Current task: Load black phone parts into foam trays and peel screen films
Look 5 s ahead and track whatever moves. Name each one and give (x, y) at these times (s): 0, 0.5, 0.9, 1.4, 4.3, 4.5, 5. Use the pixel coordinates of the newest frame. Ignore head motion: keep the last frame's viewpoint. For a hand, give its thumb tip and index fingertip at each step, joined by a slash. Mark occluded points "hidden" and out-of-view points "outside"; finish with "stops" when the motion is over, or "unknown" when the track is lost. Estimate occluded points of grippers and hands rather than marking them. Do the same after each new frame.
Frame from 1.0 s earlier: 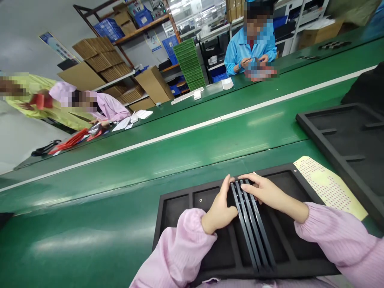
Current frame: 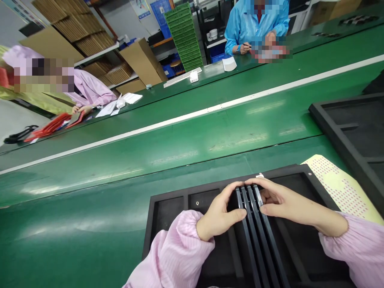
stack of black phones: (262, 236) (262, 236) (264, 236) (266, 239) (249, 242) (255, 253) (257, 241)
black phone: hidden hidden hidden hidden (331, 217) (310, 229) (299, 210)
left hand: (249, 213)/(244, 184) (248, 212)/(244, 187) (255, 226)/(245, 184) (256, 224)/(239, 194) (233, 212)/(237, 209) (251, 238)/(245, 217) (264, 256)/(256, 217)
right hand: (259, 208)/(243, 185) (254, 207)/(244, 188) (265, 215)/(246, 185) (254, 210)/(248, 174) (324, 177)/(318, 181) (310, 191)/(307, 187) (245, 195)/(242, 200)

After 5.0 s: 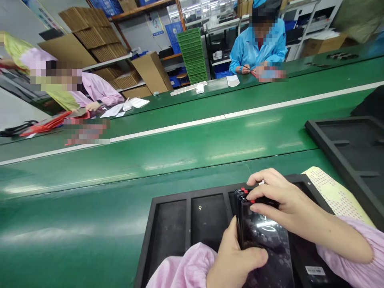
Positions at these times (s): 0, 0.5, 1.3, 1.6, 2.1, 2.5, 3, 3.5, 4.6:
stack of black phones: (264, 240) (253, 224) (256, 246) (260, 250) (233, 215) (226, 218) (260, 236) (248, 218) (253, 243)
left hand: (270, 255)/(260, 219) (261, 236)/(251, 212) (234, 211)/(246, 212) (237, 210)/(248, 213) (234, 205)/(231, 194) (215, 203)/(215, 197) (262, 239)/(259, 217) (242, 217)/(243, 208) (239, 206)/(244, 207)
right hand: (252, 194)/(249, 200) (267, 281)/(252, 271) (247, 198)/(259, 207) (251, 199)/(261, 212) (263, 182)/(263, 179) (267, 198)/(266, 192) (258, 192)/(254, 199) (263, 242)/(246, 247) (250, 196)/(264, 206)

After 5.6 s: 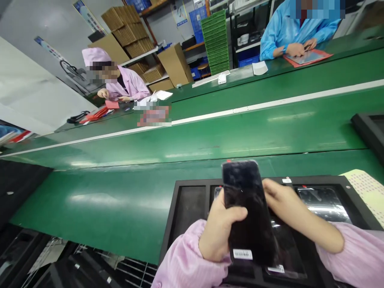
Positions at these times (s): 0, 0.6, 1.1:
stack of black phones: (248, 212) (270, 210) (258, 218)
left hand: (250, 214)/(242, 192) (275, 224)/(270, 213) (247, 191)/(258, 200)
right hand: (256, 191)/(260, 199) (313, 244)/(284, 251) (274, 210)/(269, 212)

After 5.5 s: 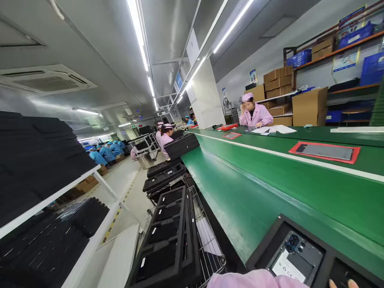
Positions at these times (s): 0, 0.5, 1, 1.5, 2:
stack of black phones: (295, 260) (295, 260) (295, 260) (299, 264) (299, 267)
black foam tray: (318, 268) (318, 268) (318, 268) outside outside

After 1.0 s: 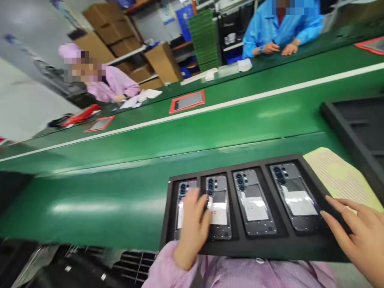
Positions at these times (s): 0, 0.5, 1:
left hand: (202, 210)/(203, 198) (177, 202)/(173, 201) (175, 207)/(176, 205)
right hand: (319, 213)/(314, 202) (336, 210)/(330, 202) (340, 215)/(330, 211)

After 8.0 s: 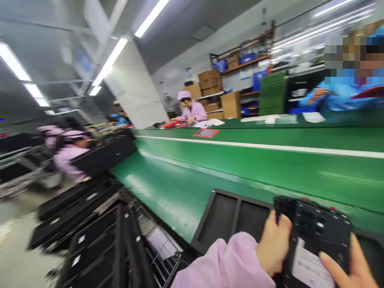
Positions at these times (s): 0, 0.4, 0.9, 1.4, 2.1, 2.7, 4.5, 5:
stack of black phones: (315, 244) (316, 255) (334, 281) (327, 281) (311, 260) (312, 262) (325, 265) (313, 266)
left hand: (291, 215)/(295, 207) (312, 238)/(305, 215) outside/(311, 249) outside/(300, 232) (300, 205)/(308, 214) (308, 214)/(316, 220) unknown
right hand: (318, 249)/(333, 227) (322, 256)/(339, 230) (323, 287)/(341, 263) (318, 281)/(314, 255) (329, 271)/(313, 252) (338, 278)/(310, 248) outside/(330, 263) outside

